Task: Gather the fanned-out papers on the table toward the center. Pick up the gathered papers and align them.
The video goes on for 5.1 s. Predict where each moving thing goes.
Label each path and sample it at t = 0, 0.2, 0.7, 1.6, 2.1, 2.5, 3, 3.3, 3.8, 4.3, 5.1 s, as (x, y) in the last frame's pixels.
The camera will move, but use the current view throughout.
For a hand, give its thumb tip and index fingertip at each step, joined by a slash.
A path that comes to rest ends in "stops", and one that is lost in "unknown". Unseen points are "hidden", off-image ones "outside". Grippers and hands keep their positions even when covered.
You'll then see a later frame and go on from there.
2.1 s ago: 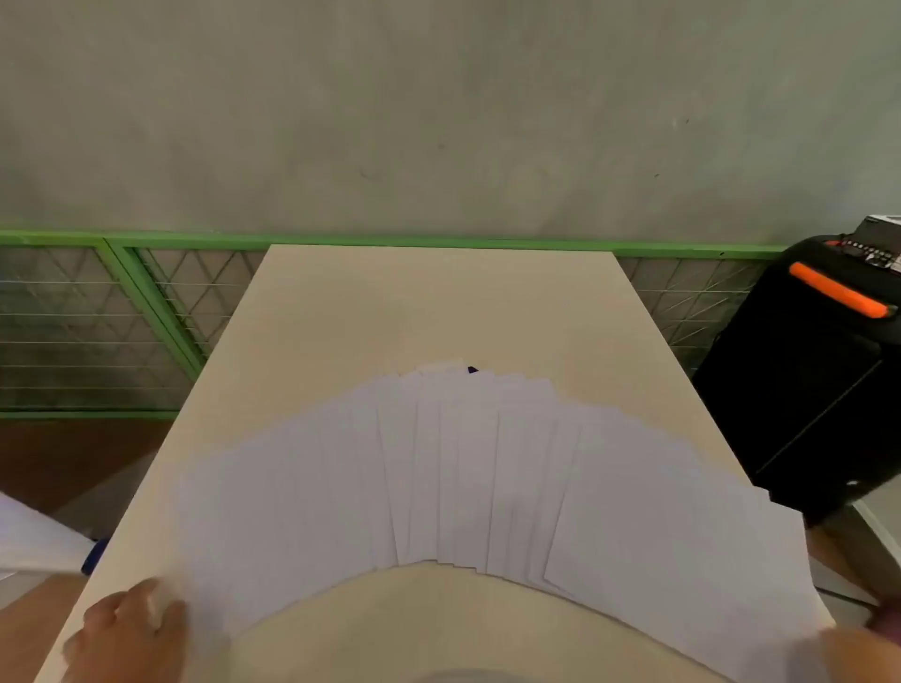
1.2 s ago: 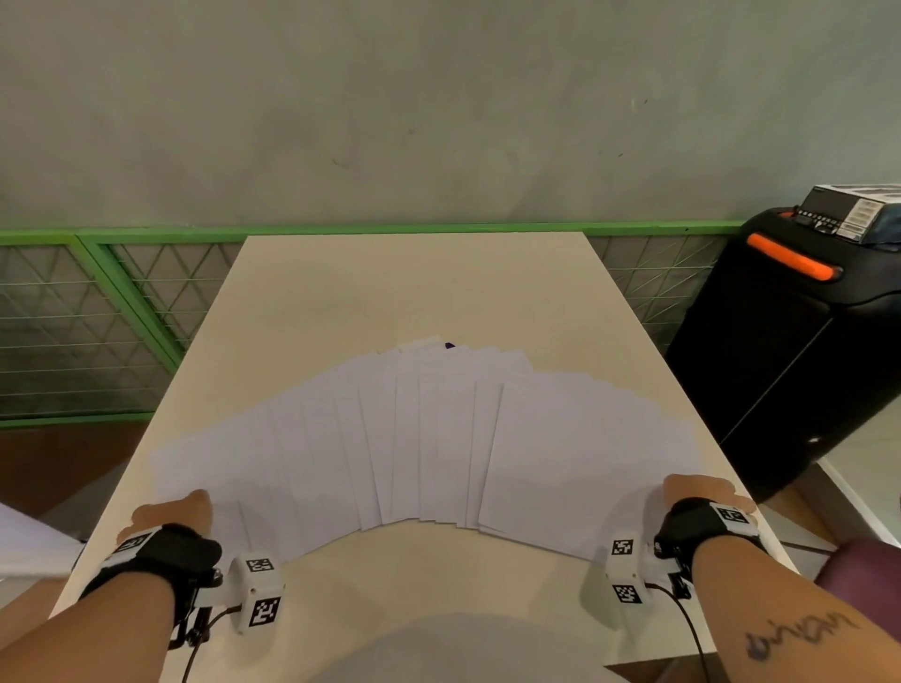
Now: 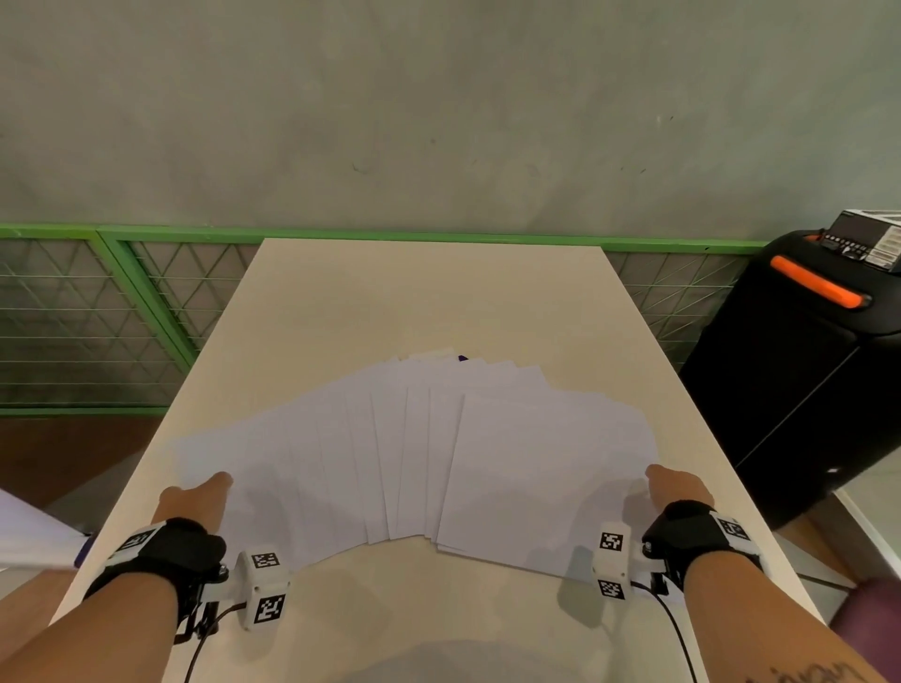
stack of white paper sheets: (425, 460) (418, 463) (392, 468) (350, 494) (341, 498) (334, 503) (339, 508) (343, 471) (431, 325) (439, 387) (452, 431)
left hand: (235, 476)/(195, 500) (239, 484)/(189, 490) (222, 506)/(188, 500) (241, 479)/(196, 492) (240, 484)/(194, 491) (232, 509)/(219, 518) (243, 534)/(242, 527) (237, 493)/(238, 474) (316, 384)/(324, 360) (342, 430)/(341, 411) (348, 438)/(335, 398)
right hand: (652, 475)/(657, 489) (623, 467)/(633, 486) (553, 441)/(563, 456) (437, 463)/(452, 432) (423, 477)/(453, 429) (420, 459)/(438, 421) (428, 464)/(441, 427) (455, 456)/(469, 423) (547, 376)/(543, 363) (543, 429)/(544, 422) (548, 430)/(562, 408)

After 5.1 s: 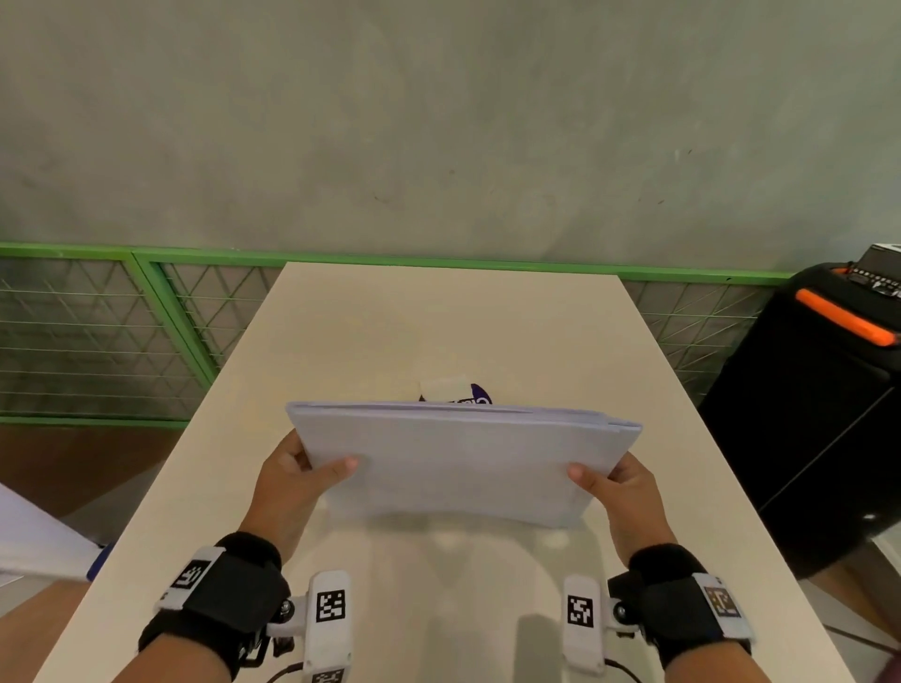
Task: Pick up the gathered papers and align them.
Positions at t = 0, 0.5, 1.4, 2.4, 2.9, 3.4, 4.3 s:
stack of white paper sheets: (462, 462) (458, 454) (453, 466) (461, 402) (467, 433) (466, 420) (464, 420)
left hand: (355, 470)/(345, 427) (376, 456)/(366, 432) (377, 465)/(369, 461) (385, 390)/(376, 356) (403, 418)/(382, 380) (396, 399)/(389, 372) (402, 417)/(393, 387)
right hand: (558, 468)/(573, 446) (539, 454)/(546, 447) (492, 441)/(488, 381) (530, 416)/(525, 397) (526, 433)/(542, 401) (536, 404)/(546, 380) (530, 429)/(555, 383)

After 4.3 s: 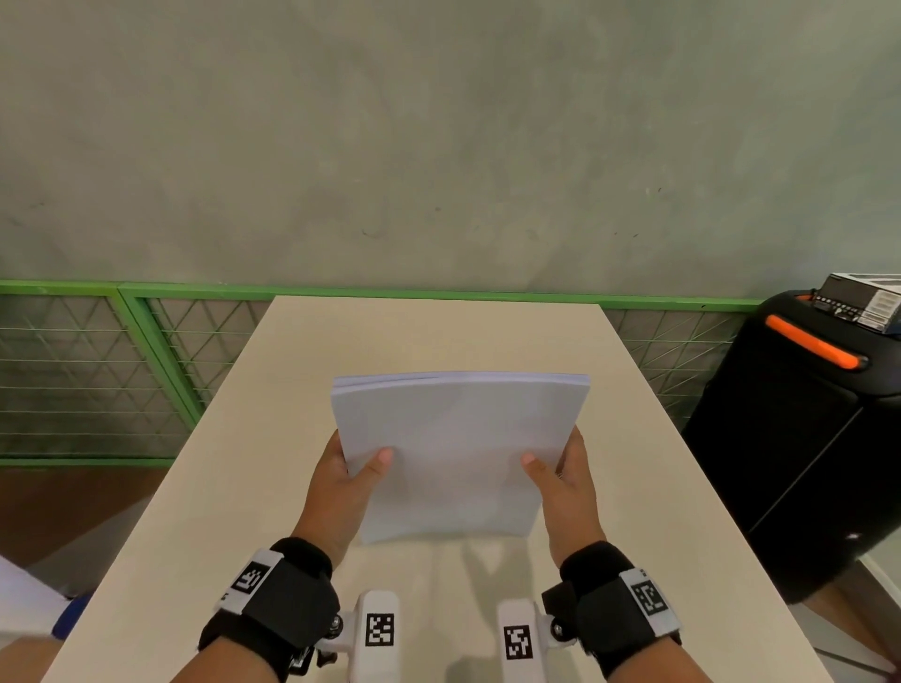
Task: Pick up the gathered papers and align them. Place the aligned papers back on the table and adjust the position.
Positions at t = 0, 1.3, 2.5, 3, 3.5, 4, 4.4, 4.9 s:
left hand: (395, 453)/(385, 422) (399, 437)/(378, 402) (400, 450)/(396, 434) (388, 430)/(384, 404) (391, 427)/(383, 405) (379, 432)/(387, 412) (384, 432)/(348, 375) (386, 428)/(366, 369)
right hand: (521, 462)/(543, 415) (533, 397)/(532, 340) (428, 414)/(426, 345) (582, 422)/(568, 389) (549, 437)/(553, 383) (525, 441)/(522, 415) stops

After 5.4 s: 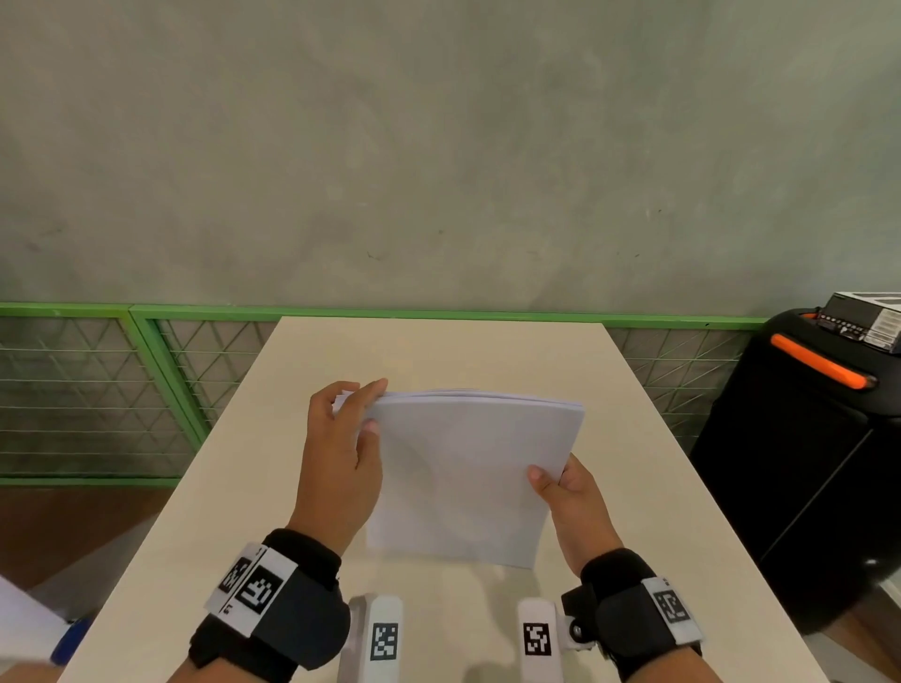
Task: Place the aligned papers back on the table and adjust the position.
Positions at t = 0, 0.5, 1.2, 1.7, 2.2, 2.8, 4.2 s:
stack of white paper sheets: (459, 475) (455, 474) (458, 457) (452, 455) (456, 485) (457, 478) (452, 422)
left hand: (370, 421)/(389, 380) (382, 441)/(340, 385) (381, 432)/(371, 399) (371, 444)/(372, 407) (394, 480)/(383, 449) (396, 462)/(384, 427) (361, 446)/(347, 414)
right hand: (526, 469)/(520, 447) (523, 483)/(517, 460) (528, 464)/(521, 442) (528, 455)/(520, 432) (528, 480)/(523, 457) (530, 462)/(529, 439) (576, 388)/(563, 399)

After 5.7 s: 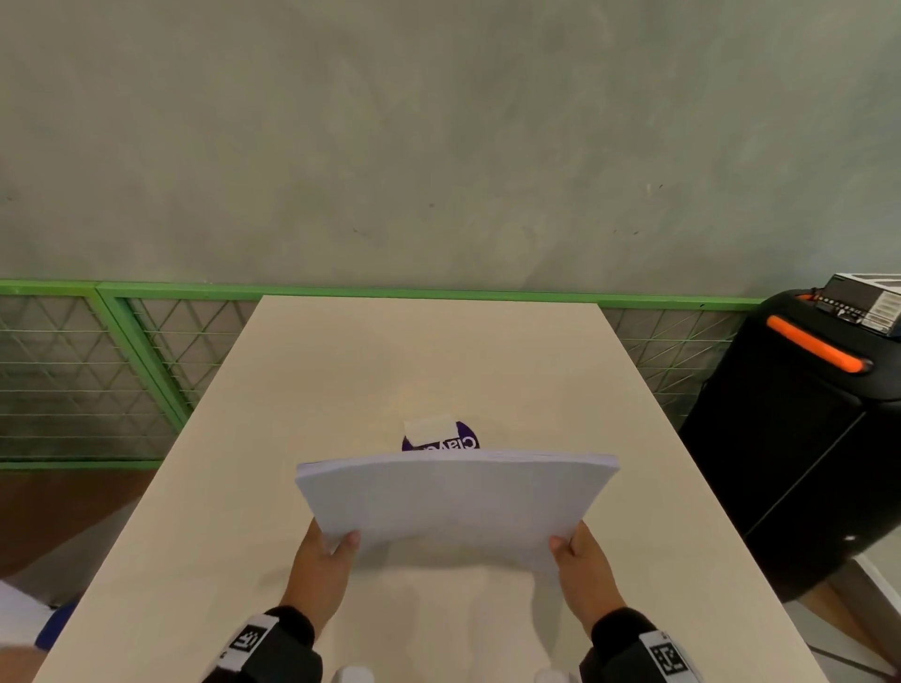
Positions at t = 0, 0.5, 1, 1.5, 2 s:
stack of white paper sheets: (456, 503) (442, 470) (432, 475) stops
left hand: (355, 532)/(349, 505) (349, 501)/(346, 492) (346, 499)/(331, 488) (372, 526)/(345, 472) (340, 529)/(342, 501)
right hand: (556, 542)/(544, 515) (543, 507)/(537, 500) (533, 519)/(530, 531) (505, 510)/(530, 472) (529, 529)/(516, 498)

